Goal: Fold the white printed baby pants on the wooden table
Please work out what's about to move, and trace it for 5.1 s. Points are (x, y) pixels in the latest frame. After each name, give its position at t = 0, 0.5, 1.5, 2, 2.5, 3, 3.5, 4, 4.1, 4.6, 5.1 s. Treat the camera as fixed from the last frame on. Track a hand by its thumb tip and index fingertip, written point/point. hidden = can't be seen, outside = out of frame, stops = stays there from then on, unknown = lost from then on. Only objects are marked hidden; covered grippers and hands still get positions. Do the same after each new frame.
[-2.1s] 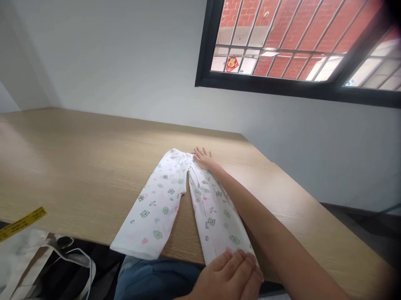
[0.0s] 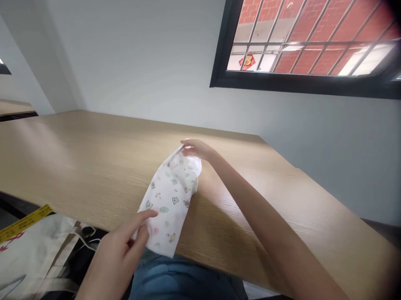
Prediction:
white printed baby pants: (172, 198) (197, 208) (205, 211) (206, 204) (206, 205) (206, 206) (217, 196) (217, 196) (217, 196) (214, 229) (213, 211)
left hand: (148, 225)/(156, 218) (174, 241)/(184, 238) (198, 272)/(216, 265) (195, 242)/(207, 235) unknown

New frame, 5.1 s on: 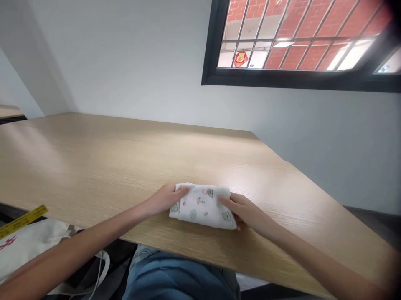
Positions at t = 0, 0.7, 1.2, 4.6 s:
white printed baby pants: (202, 206) (203, 205) (204, 205) (196, 193)
left hand: (190, 188)/(190, 197) (183, 202)/(186, 186) (190, 190)/(191, 188) (178, 149)/(176, 148)
right hand: (217, 195)/(216, 204) (229, 207)/(223, 192) (230, 225)/(231, 213) (211, 154)/(211, 158)

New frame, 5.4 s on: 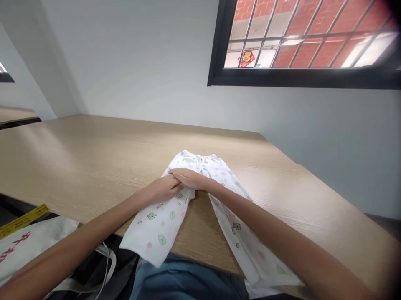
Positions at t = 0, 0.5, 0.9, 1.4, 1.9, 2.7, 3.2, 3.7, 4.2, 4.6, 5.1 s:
white printed baby pants: (204, 200) (204, 200) (204, 200) (204, 200) (203, 196) (176, 202) (189, 208) (200, 212) (200, 212) (200, 212) (200, 204)
left hand: (183, 185)/(189, 182) (174, 260)/(187, 224) (195, 207)/(196, 215) (270, 253)/(268, 227) (322, 298)/(301, 283) (167, 227)/(173, 223) (165, 238)/(176, 235) (208, 203)/(208, 188) (189, 273)/(212, 262) (178, 255)/(197, 250) (177, 234)/(186, 234)
right hand: (176, 172)/(167, 174) (175, 161)/(172, 160) (196, 153)/(191, 157) (210, 172)/(205, 164) (214, 165)/(211, 158) (191, 143)/(187, 146) (186, 158)/(180, 156) (189, 176)/(181, 178) (191, 163)/(189, 156) (192, 196)/(189, 191) (223, 264)/(214, 254)

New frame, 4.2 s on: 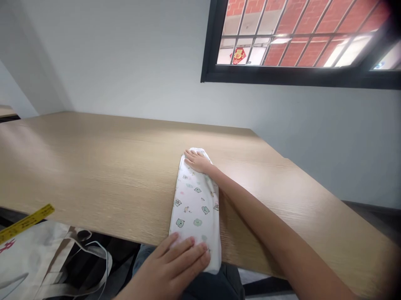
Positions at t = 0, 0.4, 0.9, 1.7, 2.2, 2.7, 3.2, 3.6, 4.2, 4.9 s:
white printed baby pants: (196, 207) (196, 207) (197, 200) (196, 196) (194, 194) (194, 194) (195, 202) (197, 222) (198, 196) (198, 198)
left hand: (188, 267)/(209, 255) (177, 251)/(194, 244) (175, 231)/(184, 230) (186, 162)/(189, 165) (185, 163)/(189, 157) (192, 171)/(199, 167) (188, 210)/(193, 190) (175, 243)/(190, 229) (182, 181)/(180, 187) (191, 192)/(191, 178)
right hand: (186, 160)/(184, 153) (188, 192)/(185, 188) (220, 255)/(211, 247) (203, 166)/(197, 162) (204, 166)/(199, 159) (192, 232)/(171, 218) (207, 211)/(194, 200) (223, 270)/(200, 220) (208, 183)/(207, 187) (209, 195)/(205, 183)

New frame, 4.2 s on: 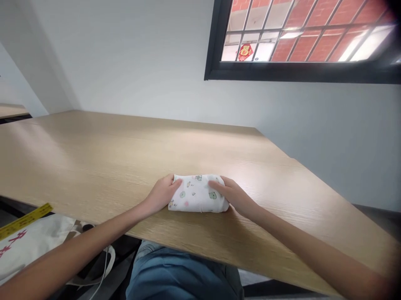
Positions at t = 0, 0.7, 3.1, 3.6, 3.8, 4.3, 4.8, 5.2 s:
white printed baby pants: (198, 194) (198, 196) hidden (354, 236) (330, 149) (199, 190) (198, 190) (192, 191)
left hand: (182, 179)/(180, 185) (191, 191)/(191, 177) unknown
right hand: (208, 181)/(208, 185) (209, 194)/(205, 182) unknown

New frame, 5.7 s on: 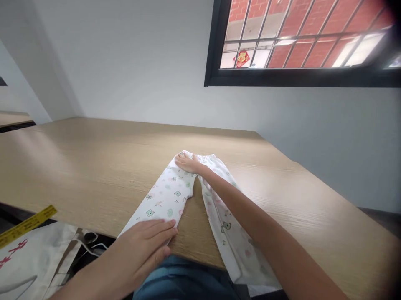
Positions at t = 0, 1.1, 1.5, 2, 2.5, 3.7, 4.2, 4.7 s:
white printed baby pants: (194, 196) (203, 198) (198, 196) (188, 196) (163, 200) (199, 210) (200, 206) (204, 233)
left hand: (169, 248)/(181, 229) (292, 283)/(291, 266) (281, 267)/(279, 274) (207, 230)/(216, 228) (126, 223)/(137, 215) (184, 266)/(206, 260) (178, 242)/(189, 245) (170, 264)/(191, 247)
right hand: (176, 161)/(174, 157) (207, 165)/(201, 164) (218, 164)/(215, 158) (209, 149)/(208, 152) (177, 160)/(172, 159) (189, 168)/(184, 164) (213, 283)/(199, 256) outside/(208, 271)

